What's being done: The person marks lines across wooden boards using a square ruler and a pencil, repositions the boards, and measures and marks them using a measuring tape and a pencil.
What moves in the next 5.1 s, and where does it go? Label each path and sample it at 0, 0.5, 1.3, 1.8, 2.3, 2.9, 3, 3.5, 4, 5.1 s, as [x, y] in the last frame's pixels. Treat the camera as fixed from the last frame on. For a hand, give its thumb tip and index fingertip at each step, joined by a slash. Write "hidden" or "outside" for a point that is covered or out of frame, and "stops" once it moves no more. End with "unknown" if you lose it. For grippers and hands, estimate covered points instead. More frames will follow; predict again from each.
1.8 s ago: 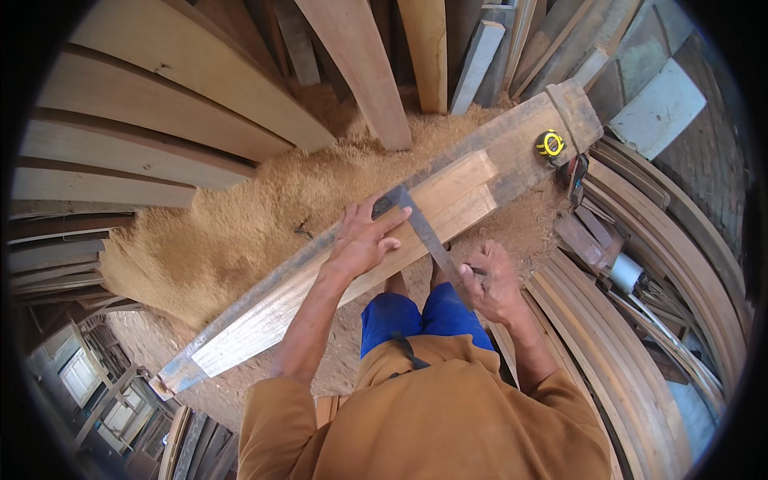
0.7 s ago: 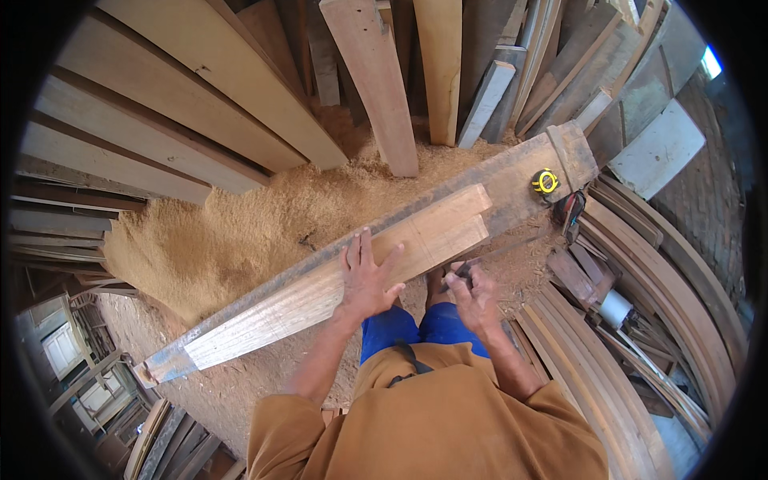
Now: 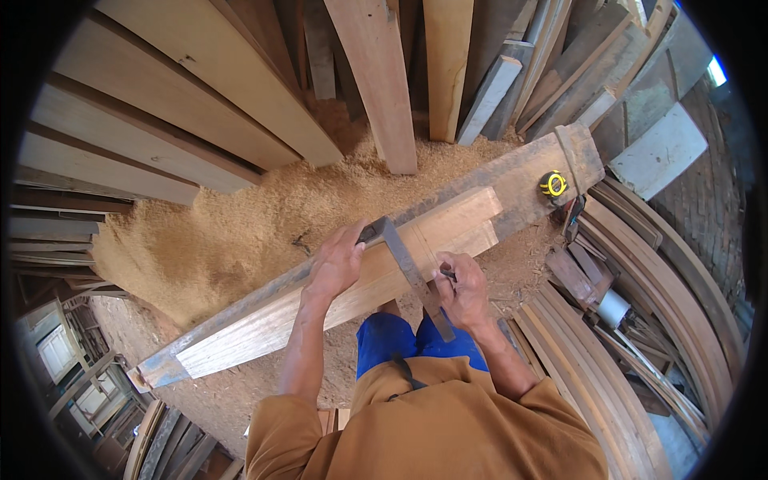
metal try square with dark handle: [408, 266] [417, 252] [418, 251] [426, 266] [426, 265] [427, 266] [428, 265] [425, 255] [425, 254] [432, 264]
dark pencil: [448, 274] [425, 270] [427, 265] [469, 266] [448, 253] [474, 280] [459, 275] [438, 268] [438, 265] [469, 301]
left hand: [362, 249]/[361, 222] [397, 274]/[411, 246] [396, 275]/[417, 244] stops
right hand: [439, 274]/[442, 256] [422, 270]/[425, 249] [424, 272]/[426, 248] [462, 254]/[463, 240] [444, 251]/[441, 242] [461, 281]/[460, 273] [449, 276]/[449, 267] [431, 274]/[437, 259] [433, 272]/[439, 259] [467, 300]/[465, 296]

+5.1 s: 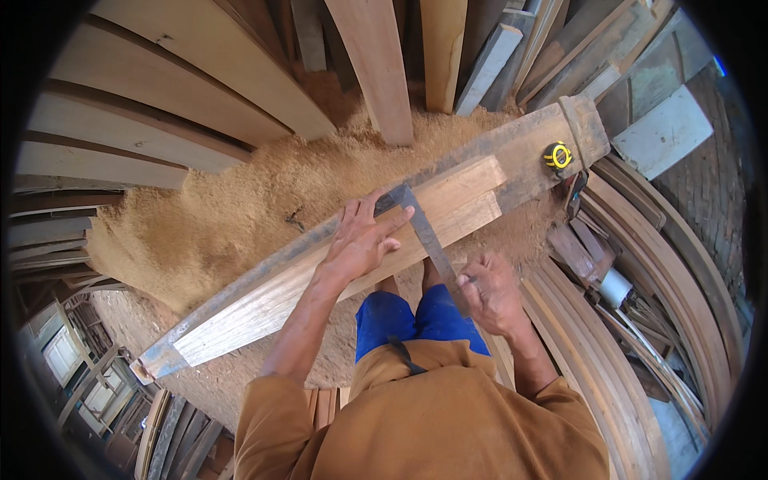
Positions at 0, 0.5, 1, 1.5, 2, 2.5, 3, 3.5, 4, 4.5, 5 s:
metal try square with dark handle: [430, 240] [481, 266] [528, 140] [524, 133] [518, 137] stops
dark pencil: [469, 280] [494, 255] [518, 177] [525, 166] [475, 189] [448, 236] [437, 227] [419, 225] [423, 230] [427, 246] [417, 249]
long pale wooden board with knots: [314, 266] [314, 266] [299, 283] [283, 294] [271, 302] [256, 309] [267, 298] [296, 267] [296, 248] [289, 249] [281, 248]
long pale wooden board: [372, 275] [372, 275] [313, 300] [307, 300] [304, 304] [281, 312] [305, 291] [313, 283] [317, 280] [318, 290] [326, 294]
left hand: [395, 247]/[411, 214] [466, 312]/[462, 277] [381, 276]/[388, 226] [386, 274]/[393, 223] [392, 272]/[395, 221] [348, 279]/[326, 230] [294, 284]/[273, 259] [286, 276]/[262, 250] [275, 262]/[250, 237] [282, 263]/[260, 236] [281, 263]/[265, 237]
right hand: [467, 279]/[465, 274] [478, 259]/[475, 255] [517, 183]/[522, 175] [522, 170]/[524, 163] [469, 167]/[485, 131] [434, 231]/[447, 208] [410, 250]/[428, 219] [407, 254]/[413, 225] [405, 262]/[412, 228] [414, 254]/[419, 225] [402, 282]/[402, 246]

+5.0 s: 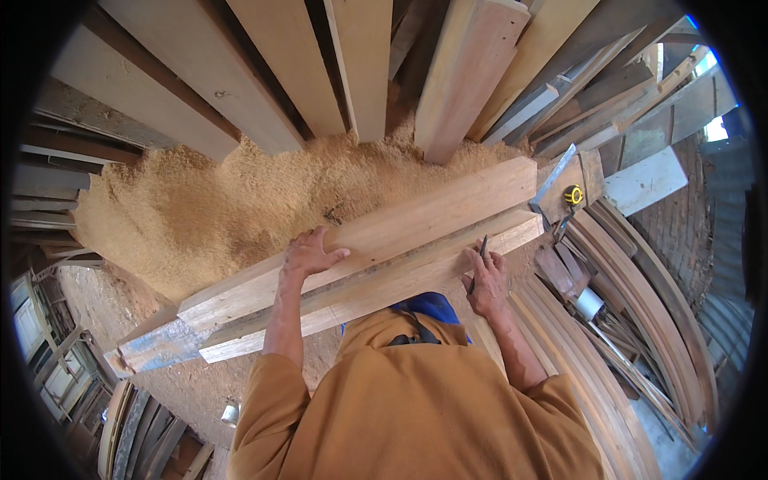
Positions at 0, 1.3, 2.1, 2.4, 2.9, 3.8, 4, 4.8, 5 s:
dark pencil: [481, 252] [456, 240] [470, 216] [472, 219] [443, 195] [426, 202] stops
long pale wooden board with knots: [366, 240] [366, 234] [335, 252] [345, 248] [351, 256] [313, 275] [314, 278] [320, 271] [343, 264]
left hand: [345, 255]/[321, 228] [342, 248]/[323, 226] [360, 242]/[338, 224] [356, 254]/[327, 228] [359, 270]/[329, 244] [365, 276]/[343, 249] [366, 278]/[347, 249] [375, 275]/[360, 246] [376, 275]/[358, 240]
right hand: [464, 279]/[471, 249] [442, 239]/[445, 224] [455, 233]/[466, 206] [465, 221]/[469, 222] [435, 237]/[433, 202] [429, 249]/[420, 217] stops

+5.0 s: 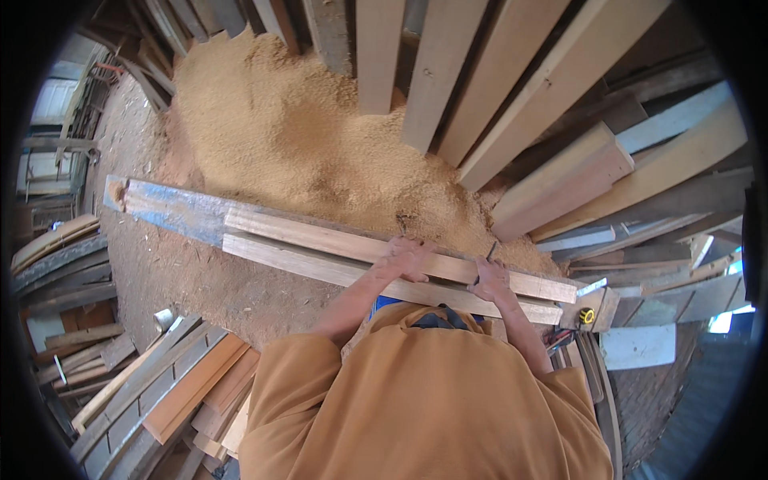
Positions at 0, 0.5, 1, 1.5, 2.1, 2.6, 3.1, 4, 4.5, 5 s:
dark pencil: [490, 254] [496, 263] [535, 290] [537, 302] [546, 314] hidden hidden hidden hidden hidden
long pale wooden board with knots: [402, 257] [436, 272] [437, 273] [440, 256] [454, 250] [431, 317] [431, 317] [336, 287] [382, 303] [425, 283]
left hand: [426, 280]/[429, 246] [430, 273]/[428, 247] [428, 280]/[428, 248] [415, 268]/[427, 238] [401, 256]/[419, 226] [382, 324]/[396, 297] [381, 324]/[392, 298] [352, 358]/[329, 283] [333, 322]/[327, 281] [335, 253]/[336, 241]
right hand: [469, 289]/[479, 264] [474, 278]/[483, 260] [513, 293]/[529, 280] [520, 293]/[537, 286] [549, 301]/[555, 308] [541, 348]/[536, 337] [531, 343]/[524, 332] [483, 335]/[490, 328] [511, 342]/[504, 338] [515, 313]/[558, 297]

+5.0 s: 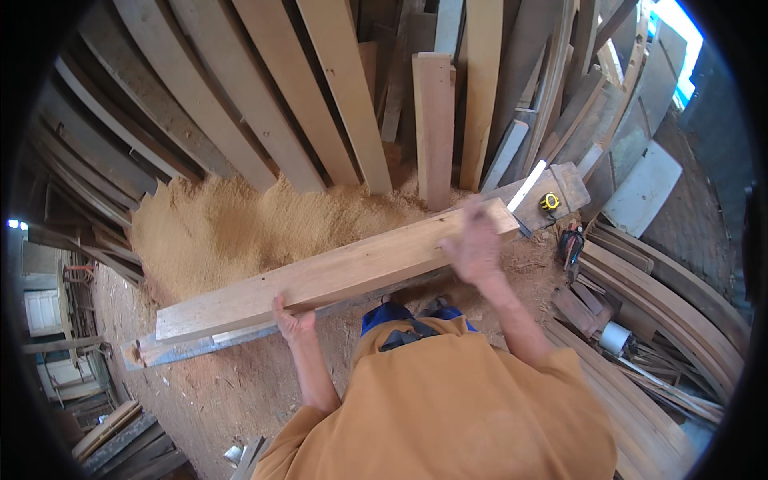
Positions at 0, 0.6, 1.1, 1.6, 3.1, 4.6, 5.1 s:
dark pencil: hidden [345, 236] [358, 237] [540, 228] [504, 207] [524, 216] [534, 234]
long pale wooden board with knots: [348, 271] [345, 259] [344, 275] [371, 264] [382, 260] stops
long pale wooden board: [348, 304] [348, 304] [348, 304] [379, 281] [418, 267] [390, 268] [405, 266]
left hand: [276, 292]/[281, 287] [302, 281]/[312, 280] [326, 298]/[317, 273] [352, 306]/[343, 266] [408, 287]/[427, 254] [434, 264]/[437, 234] [433, 253]/[425, 223]
right hand: [444, 244]/[470, 200] [361, 263]/[354, 251] [368, 265]/[364, 257] [512, 231]/[523, 224] [490, 226]/[493, 228] [516, 214]/[521, 213] [526, 233]/[532, 233]

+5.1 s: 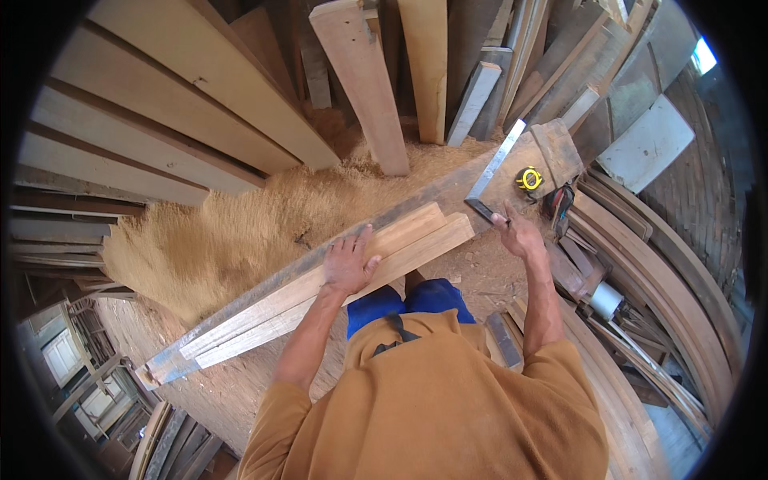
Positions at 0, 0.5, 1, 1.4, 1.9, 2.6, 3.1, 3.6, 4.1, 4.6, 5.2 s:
metal try square with dark handle: [493, 164] [489, 168] [510, 178] [547, 187] [475, 198] [448, 202] [465, 213] [478, 204] [484, 199] [492, 217] [490, 215]
dark pencil: [504, 220] [497, 204] [502, 217] [501, 232] [500, 251] [483, 233] [475, 225] [485, 217] [491, 212] [526, 217] [514, 211]
long pale wooden board with knots: [322, 276] [310, 274] [321, 256] [377, 234] [368, 244] [377, 237] stops
long pale wooden board: [342, 292] [389, 271] stops
left hand: [378, 260]/[364, 225] [376, 258]/[356, 218] [388, 249]/[376, 217] [450, 239]/[441, 190] [440, 232]/[429, 193] [414, 192]/[413, 173] [442, 235]/[457, 202] [454, 226]/[470, 197] [458, 223]/[477, 192] stops
right hand: [493, 221]/[502, 217] [477, 218]/[488, 209] [491, 214]/[503, 206] [542, 239]/[539, 232] [490, 236]/[488, 232] [476, 245]/[475, 226] [468, 229]/[475, 215] [478, 220]/[487, 207] [486, 215]/[493, 204] [520, 213]/[526, 203] [511, 207]/[508, 205]

